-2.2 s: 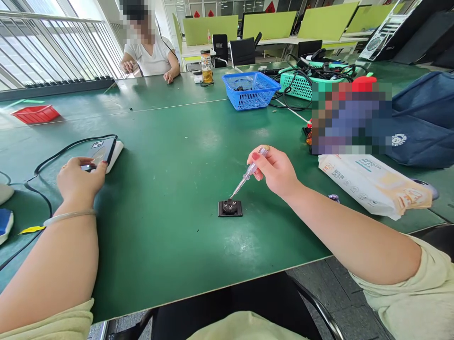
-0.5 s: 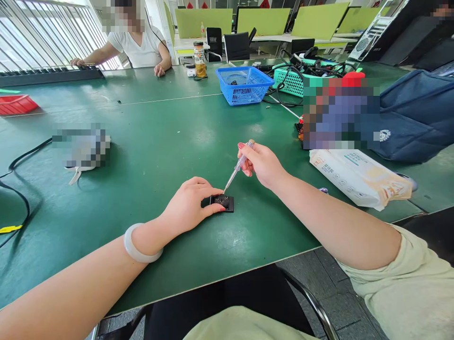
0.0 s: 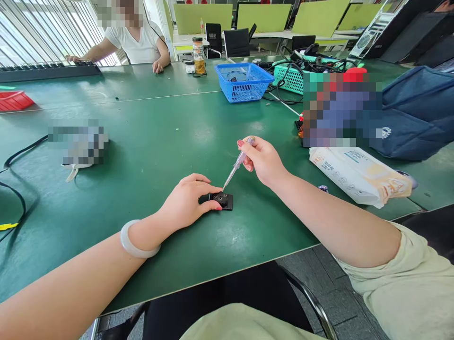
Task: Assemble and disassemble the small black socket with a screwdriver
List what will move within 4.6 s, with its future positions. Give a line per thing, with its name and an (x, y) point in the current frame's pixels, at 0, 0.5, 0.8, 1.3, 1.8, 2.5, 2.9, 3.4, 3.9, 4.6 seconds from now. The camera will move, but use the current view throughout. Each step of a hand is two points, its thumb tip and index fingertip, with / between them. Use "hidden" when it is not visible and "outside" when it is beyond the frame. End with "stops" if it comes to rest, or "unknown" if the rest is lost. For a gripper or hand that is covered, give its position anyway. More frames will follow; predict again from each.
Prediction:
right hand: (236, 141)/(242, 151) (230, 142)/(238, 153) (228, 145)/(243, 157) (234, 140)/(240, 155) (232, 144)/(239, 152) (236, 149)/(235, 144) (242, 143)/(242, 137) (239, 146)/(239, 139) (240, 150)/(241, 139) (234, 143)/(237, 137)

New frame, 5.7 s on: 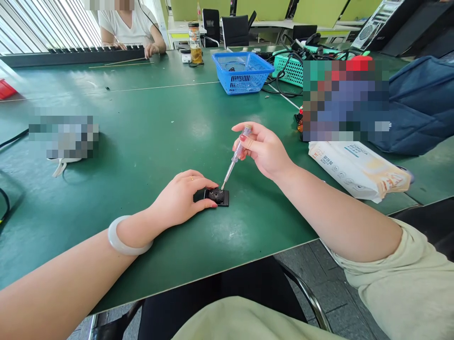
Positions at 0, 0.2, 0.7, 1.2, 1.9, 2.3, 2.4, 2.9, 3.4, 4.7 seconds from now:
right hand: (234, 137)/(234, 132) (234, 138)/(233, 132) (238, 136)/(236, 131) (229, 138)/(234, 141) (234, 133)/(236, 131) (231, 133)/(239, 139) (235, 130)/(241, 135) (234, 135)/(236, 135) stops

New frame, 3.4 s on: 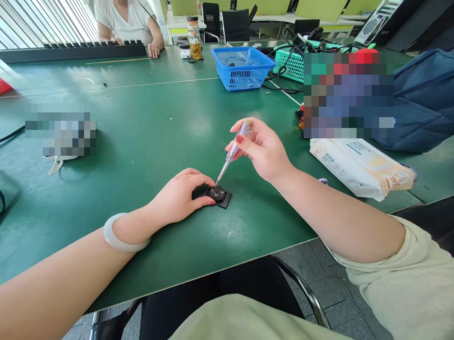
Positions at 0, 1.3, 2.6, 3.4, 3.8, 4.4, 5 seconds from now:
clear-handled screwdriver: (232, 153) (232, 153) (252, 160) (234, 155) (232, 162) (236, 155) (231, 159)
right hand: (229, 134)/(233, 134) (235, 132)/(235, 134) (250, 161)/(246, 161) (230, 130)/(237, 140) (231, 142)/(233, 144) (235, 129)/(242, 138) (225, 140)/(233, 145)

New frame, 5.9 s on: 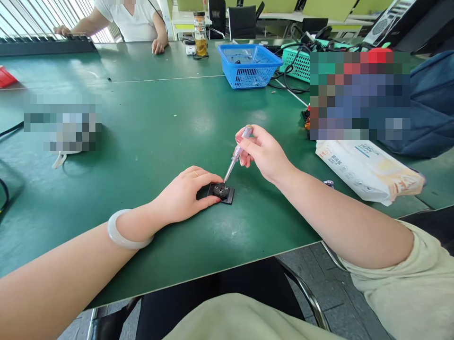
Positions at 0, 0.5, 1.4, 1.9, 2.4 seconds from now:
clear-handled screwdriver: (237, 154) (232, 162) (239, 154) (246, 155) (236, 160)
black socket faceplate: (222, 194) (220, 192) (218, 188) (219, 187) (218, 184)
black socket insert with metal terminals: (221, 190) (220, 206) (229, 208) stops
left hand: (219, 198)/(222, 185) (218, 197)/(222, 185) (219, 195)/(220, 180) (219, 194)/(220, 180) (215, 186)/(221, 176)
right hand: (231, 137)/(239, 140) (232, 142)/(238, 147) (231, 146)/(238, 144) (239, 147)/(241, 143) (232, 153)/(235, 152)

